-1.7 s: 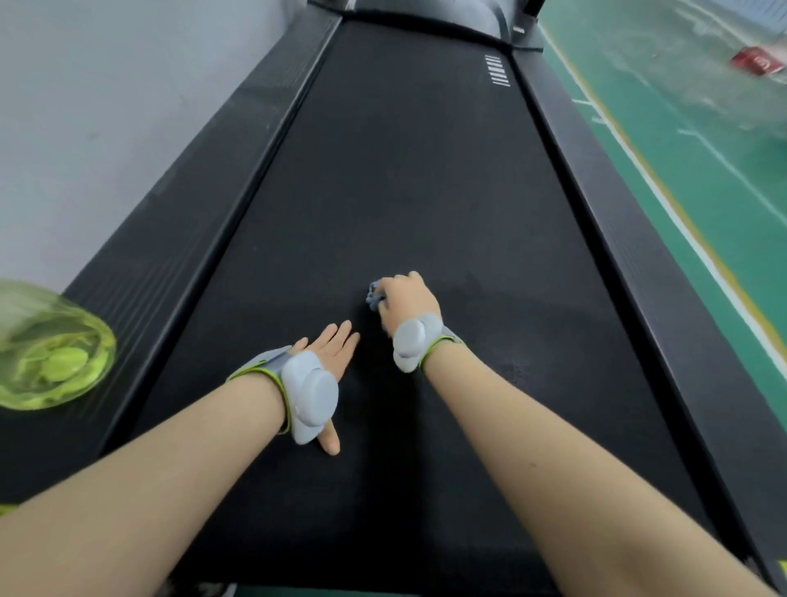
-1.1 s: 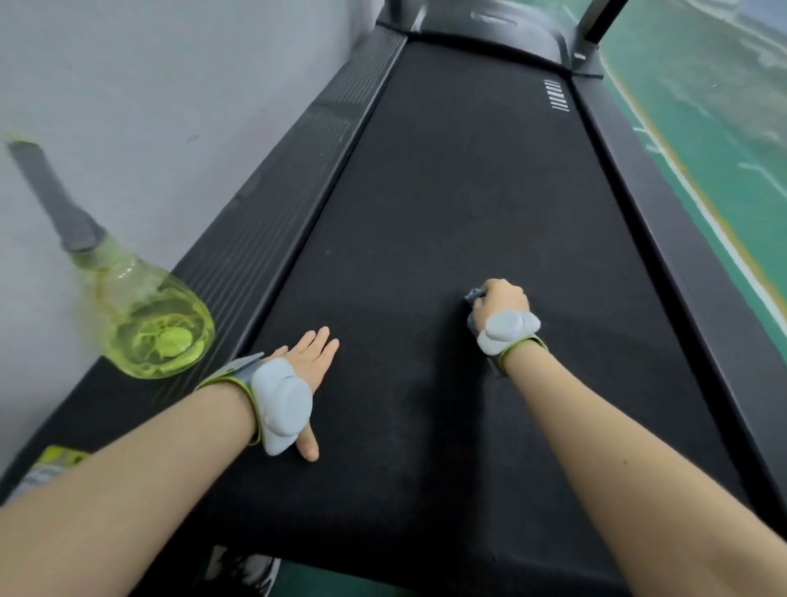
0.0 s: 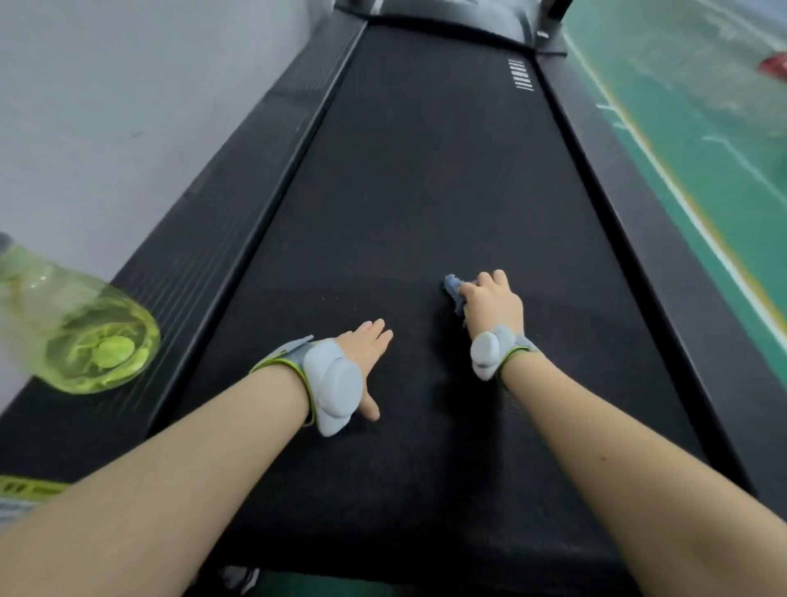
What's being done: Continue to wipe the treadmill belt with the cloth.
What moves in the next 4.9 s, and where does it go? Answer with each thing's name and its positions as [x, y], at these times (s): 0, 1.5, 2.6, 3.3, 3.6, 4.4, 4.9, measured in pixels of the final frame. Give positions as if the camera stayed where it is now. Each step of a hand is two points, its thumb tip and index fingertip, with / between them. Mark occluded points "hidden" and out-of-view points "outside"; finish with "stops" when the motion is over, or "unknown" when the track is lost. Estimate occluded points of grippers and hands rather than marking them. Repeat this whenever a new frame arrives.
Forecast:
blue cloth: [457, 292] [270, 295] [567, 312] [671, 427] stops
left hand: [385, 407]/[397, 318] [253, 460]/[304, 352] [353, 429]/[369, 327] unknown
right hand: [478, 304]/[469, 292] [284, 297]/[274, 292] [578, 325]/[565, 313] [587, 303]/[634, 250] [596, 374]/[621, 349] [605, 402]/[619, 370] [625, 459]/[638, 422]

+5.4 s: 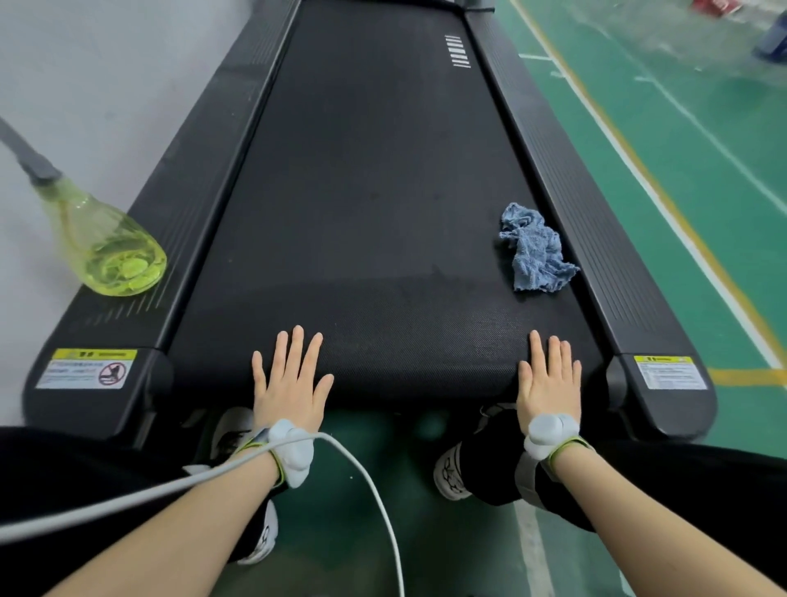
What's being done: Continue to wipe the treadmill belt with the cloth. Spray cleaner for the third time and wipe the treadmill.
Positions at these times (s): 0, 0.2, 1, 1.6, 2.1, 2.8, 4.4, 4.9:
green spray bottle: [98, 238] [98, 238] [98, 238] [98, 238] [100, 234] [386, 358] [276, 320] [66, 260]
left hand: [325, 361]/[310, 349] [324, 400]/[307, 361] [325, 445]/[310, 391] [116, 311]/[142, 309] [94, 297]/[108, 297] [169, 289]/[176, 299] [167, 370]/[167, 384] unknown
right hand: [523, 360]/[535, 337] [513, 387]/[536, 369] [497, 426]/[526, 398] [251, 326]/[265, 287] [30, 203]/[64, 151] [310, 300]/[305, 294] [239, 260]/[244, 256] outside/[35, 227]

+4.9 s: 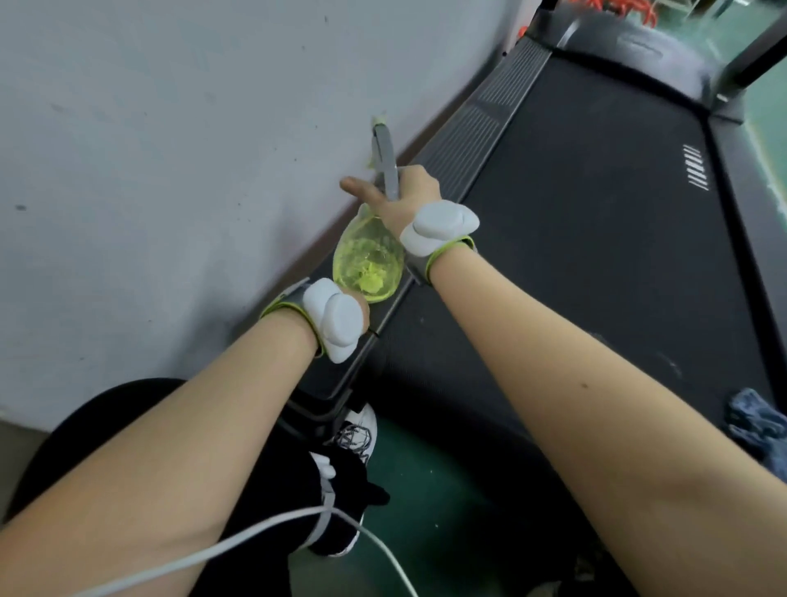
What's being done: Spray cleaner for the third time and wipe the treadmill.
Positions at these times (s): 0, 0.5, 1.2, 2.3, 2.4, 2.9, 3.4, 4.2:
blue cloth: [761, 427] [761, 427] [759, 435] [588, 343] [636, 360] [552, 310] [460, 289] [523, 302]
right hand: [340, 177]/[375, 209] [483, 305]/[493, 287] [742, 441]/[767, 422] [577, 359]/[579, 334] [642, 374]/[637, 353] [541, 309]/[533, 300] [444, 319]/[441, 321] [523, 312]/[531, 279]

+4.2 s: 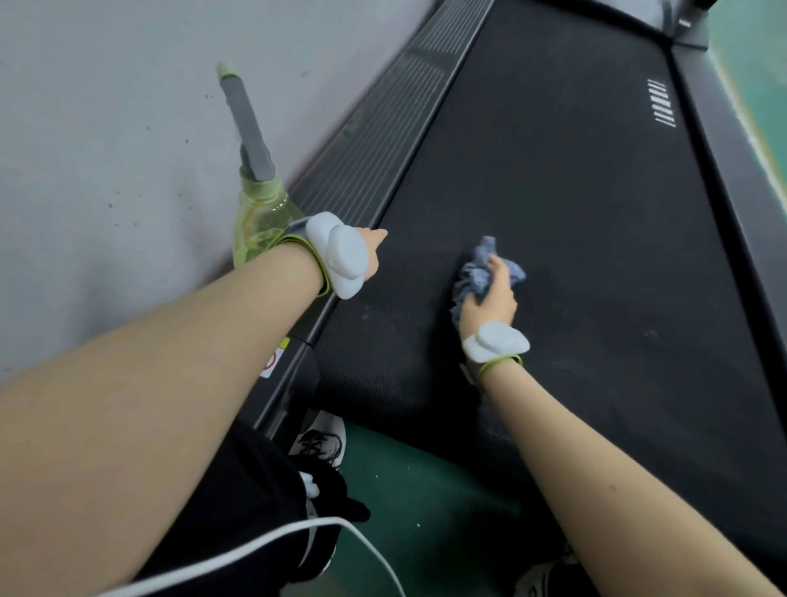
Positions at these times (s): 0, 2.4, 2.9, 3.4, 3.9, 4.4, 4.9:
blue cloth: [481, 279] [494, 351] [381, 360] [577, 385] [653, 362] [464, 260] [536, 262]
left hand: [354, 257]/[376, 219] [364, 240]/[375, 218] unknown
right hand: [481, 291]/[487, 252] [485, 361]/[501, 353] [370, 360]/[382, 333] [544, 378]/[564, 365] [632, 373]/[646, 373] [441, 272]/[452, 260] [511, 279]/[518, 266]

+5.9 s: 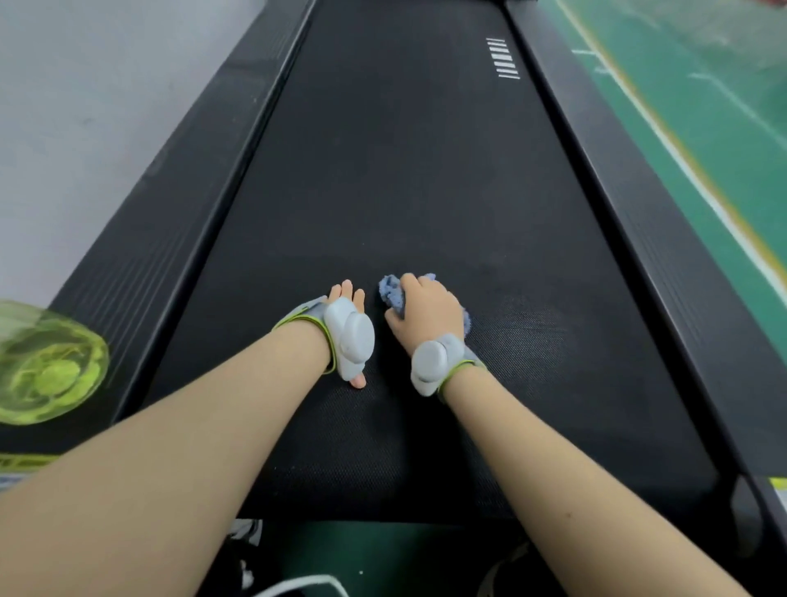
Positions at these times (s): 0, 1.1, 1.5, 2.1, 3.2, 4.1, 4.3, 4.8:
blue cloth: [403, 294] [525, 257] [603, 274] [485, 252] [438, 298] [387, 367] [479, 370] [568, 393]
left hand: [357, 376]/[356, 281] [371, 376]/[352, 281] [371, 379]/[352, 281] [384, 394]/[352, 292] [351, 389]/[340, 294] [294, 399]/[302, 292] [281, 405]/[291, 297] [294, 409]/[299, 299]
right hand: [397, 301]/[405, 293] [531, 266]/[538, 258] [598, 283]/[612, 282] [489, 263]/[492, 251] [441, 314]/[442, 290] [380, 381]/[391, 353] [479, 388]/[490, 357] [559, 406]/[584, 393]

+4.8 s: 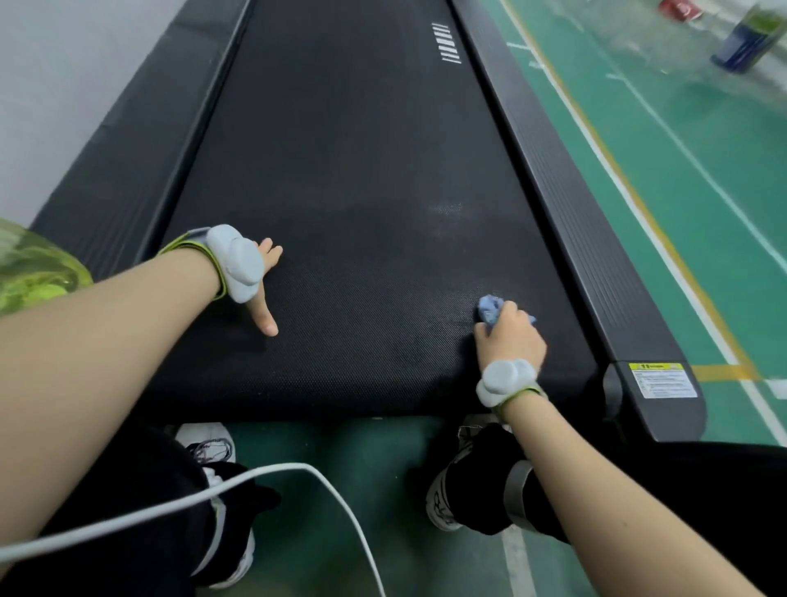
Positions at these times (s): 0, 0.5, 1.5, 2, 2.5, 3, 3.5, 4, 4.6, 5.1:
blue cloth: [494, 311] [327, 326] [208, 185] [191, 227] [194, 217] [228, 176] [250, 169] [268, 197] [300, 211] [319, 208]
left hand: [270, 331]/[270, 242] [246, 328]/[254, 241] [128, 239]/[117, 206] [134, 236]/[118, 201] [135, 237]/[121, 202] [134, 239]/[121, 200] [135, 246]/[123, 203] [202, 246]/[196, 199] [257, 247]/[256, 209] [287, 238]/[282, 212]
right hand: [488, 321]/[506, 312] [318, 385]/[329, 349] [218, 187]/[222, 178] [176, 233]/[182, 225] [185, 223]/[191, 214] [227, 185]/[235, 174] [252, 172]/[261, 167] [265, 200]/[276, 192] [297, 213]/[309, 205] [317, 210]/[326, 200]

